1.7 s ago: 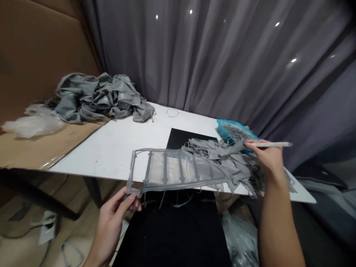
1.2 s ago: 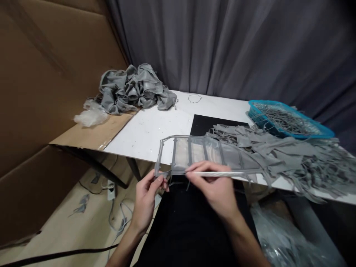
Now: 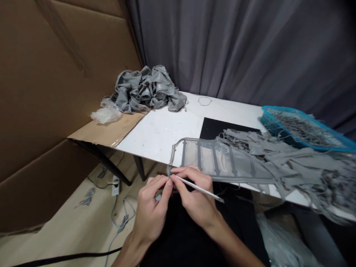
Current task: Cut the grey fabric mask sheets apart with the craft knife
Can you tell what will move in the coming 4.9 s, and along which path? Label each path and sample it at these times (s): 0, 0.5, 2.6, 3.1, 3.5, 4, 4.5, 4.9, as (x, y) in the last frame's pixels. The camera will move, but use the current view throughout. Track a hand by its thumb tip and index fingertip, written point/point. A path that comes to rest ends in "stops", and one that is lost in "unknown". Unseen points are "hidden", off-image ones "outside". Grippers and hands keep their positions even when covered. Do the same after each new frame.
white craft knife: (198, 188) (206, 189) (327, 104) outside outside outside (202, 173) (200, 172)
grey mesh fabric piece with straps: (215, 160) (219, 162) hidden hidden hidden (207, 166) stops
left hand: (172, 181)/(178, 187) (181, 187)/(186, 184) unknown
right hand: (174, 176)/(170, 184) (187, 172)/(179, 178) (286, 103)/(291, 107) (315, 91)/(329, 96) (346, 87)/outside (289, 117)/(293, 122) (178, 168)/(178, 172) (177, 169)/(180, 172)

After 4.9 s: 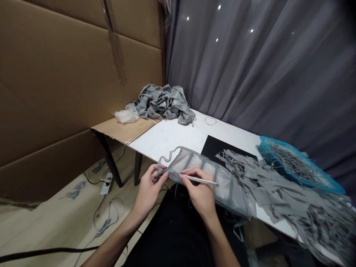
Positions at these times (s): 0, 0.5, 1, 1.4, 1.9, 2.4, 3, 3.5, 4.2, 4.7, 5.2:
white craft knife: (199, 180) (199, 180) (198, 181) (194, 187) (210, 182) (267, 140) (325, 181) (256, 192) (301, 171) (307, 195) (241, 191)
grey mesh fabric piece with straps: (206, 174) (207, 176) (207, 177) (213, 180) (221, 184) (220, 179) (220, 183) (209, 177) (222, 182) (221, 182) (217, 177)
left hand: (171, 172)/(165, 170) (175, 177)/(174, 175) (177, 178)/(176, 175) (180, 183)/(178, 173) (181, 180)/(177, 169) (180, 164)/(174, 158) (184, 171)/(181, 166) (190, 175)/(188, 173) (189, 173)/(185, 172) (192, 176)/(188, 175) (192, 179)/(189, 177)
right hand: (180, 173)/(182, 177) (178, 174)/(180, 180) (178, 174)/(178, 180) (181, 176)/(176, 183) (201, 167)/(194, 170) (262, 139)/(256, 139) (290, 174)/(291, 178) (229, 176)/(228, 180) (274, 164)/(274, 166) (287, 182)/(287, 188) (221, 177)/(217, 182)

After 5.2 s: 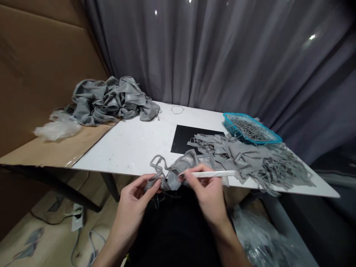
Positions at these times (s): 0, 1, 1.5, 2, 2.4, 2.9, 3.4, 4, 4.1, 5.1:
white craft knife: (209, 174) (195, 181) (190, 187) (194, 176) (197, 179) (195, 177) (196, 183) (195, 187) (195, 189) (197, 183)
left hand: (162, 181)/(161, 178) (166, 183)/(164, 179) (167, 187)/(165, 184) (164, 183)/(162, 180) (163, 182)/(161, 179) (164, 180)/(162, 179) (164, 180)/(162, 178) (165, 182)/(161, 181) (166, 182)/(162, 181) (167, 182)/(165, 181)
right hand: (188, 168)/(187, 173) (171, 176)/(170, 185) (174, 180)/(167, 187) (172, 175)/(171, 184) (173, 176)/(171, 185) (173, 175)/(175, 184) (172, 176)/(173, 186) (171, 179)/(171, 189) (171, 179)/(170, 189) (173, 178)/(167, 185)

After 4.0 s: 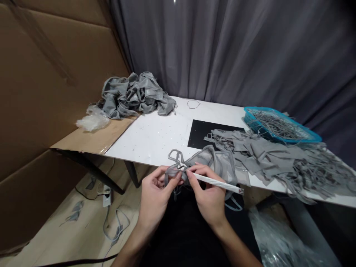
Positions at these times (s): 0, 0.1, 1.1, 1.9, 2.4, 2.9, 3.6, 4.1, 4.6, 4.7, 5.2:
white craft knife: (215, 182) (214, 184) (217, 178) (282, 112) (336, 84) (352, 90) (221, 199) (227, 191) (224, 188) (225, 188) (219, 189)
grey mesh fabric piece with straps: (209, 162) (208, 162) (209, 163) (210, 164) (201, 164) (202, 165) stops
left hand: (183, 174)/(179, 173) (184, 174)/(180, 173) (186, 175)/(183, 173) (165, 159)/(158, 160) (164, 155)/(159, 155) (174, 162)/(168, 160) (167, 170)/(159, 169) (166, 171)/(161, 165) (173, 171)/(177, 171) (171, 171)/(175, 171) (167, 165)/(162, 171)
right hand: (189, 172)/(189, 182) (189, 172)/(188, 182) (191, 171)/(186, 177) (274, 108)/(271, 112) (302, 97)/(303, 101) (298, 94)/(296, 102) (195, 192)/(203, 213) (204, 184)/(211, 201) (202, 182)/(209, 197) (202, 181)/(209, 197) (196, 183)/(204, 198)

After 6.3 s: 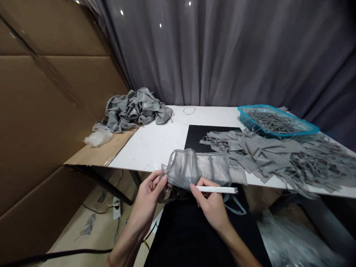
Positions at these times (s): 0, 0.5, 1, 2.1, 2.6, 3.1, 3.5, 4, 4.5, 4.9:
white craft knife: (214, 190) (219, 190) (218, 188) (242, 153) outside outside (314, 195) (235, 119) (251, 100) (210, 127)
grey mesh fabric piece with straps: (199, 169) (201, 170) (200, 170) (213, 166) (204, 179) (204, 175) (205, 171) (204, 133) (201, 127) (192, 142)
left hand: (171, 176)/(171, 175) (185, 186)/(185, 184) (187, 187)/(187, 183) (173, 180)/(176, 176) (173, 178)/(175, 173) unknown
right hand: (192, 184)/(201, 198) (191, 182)/(197, 194) (191, 181)/(196, 194) (237, 140)/(233, 147) (348, 110)/(344, 119) (309, 127)/(320, 138) (251, 183)/(261, 196) (221, 123)/(225, 129) (226, 101)/(228, 108) (190, 138)/(196, 143)

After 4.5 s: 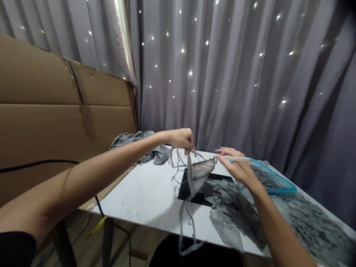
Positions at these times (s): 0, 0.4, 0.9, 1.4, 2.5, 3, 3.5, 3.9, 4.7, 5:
white craft knife: (236, 159) (206, 177) (221, 162) (209, 177) (203, 183) (190, 194) (193, 200) (192, 198) (192, 201) (206, 176)
grey mesh fabric piece with straps: (198, 176) (189, 190) (194, 179) (193, 173) (189, 192) (180, 187) (184, 187) (186, 188) stops
left hand: (195, 151)/(189, 153) (187, 166)/(184, 164) (204, 156)/(201, 159) (186, 160)/(182, 167) (179, 207)/(174, 201) (171, 210)/(172, 194) (173, 205)/(172, 194) (175, 205)/(172, 193) (177, 204)/(170, 191) (169, 205)/(163, 193)
right hand: (217, 156)/(220, 161) (188, 186)/(192, 191) (206, 160)/(209, 170) (193, 177)/(195, 184) (187, 188)/(192, 195) (173, 204)/(178, 210) (175, 205)/(179, 211) (175, 204)/(179, 211) (179, 197)/(174, 202) (199, 170)/(196, 172)

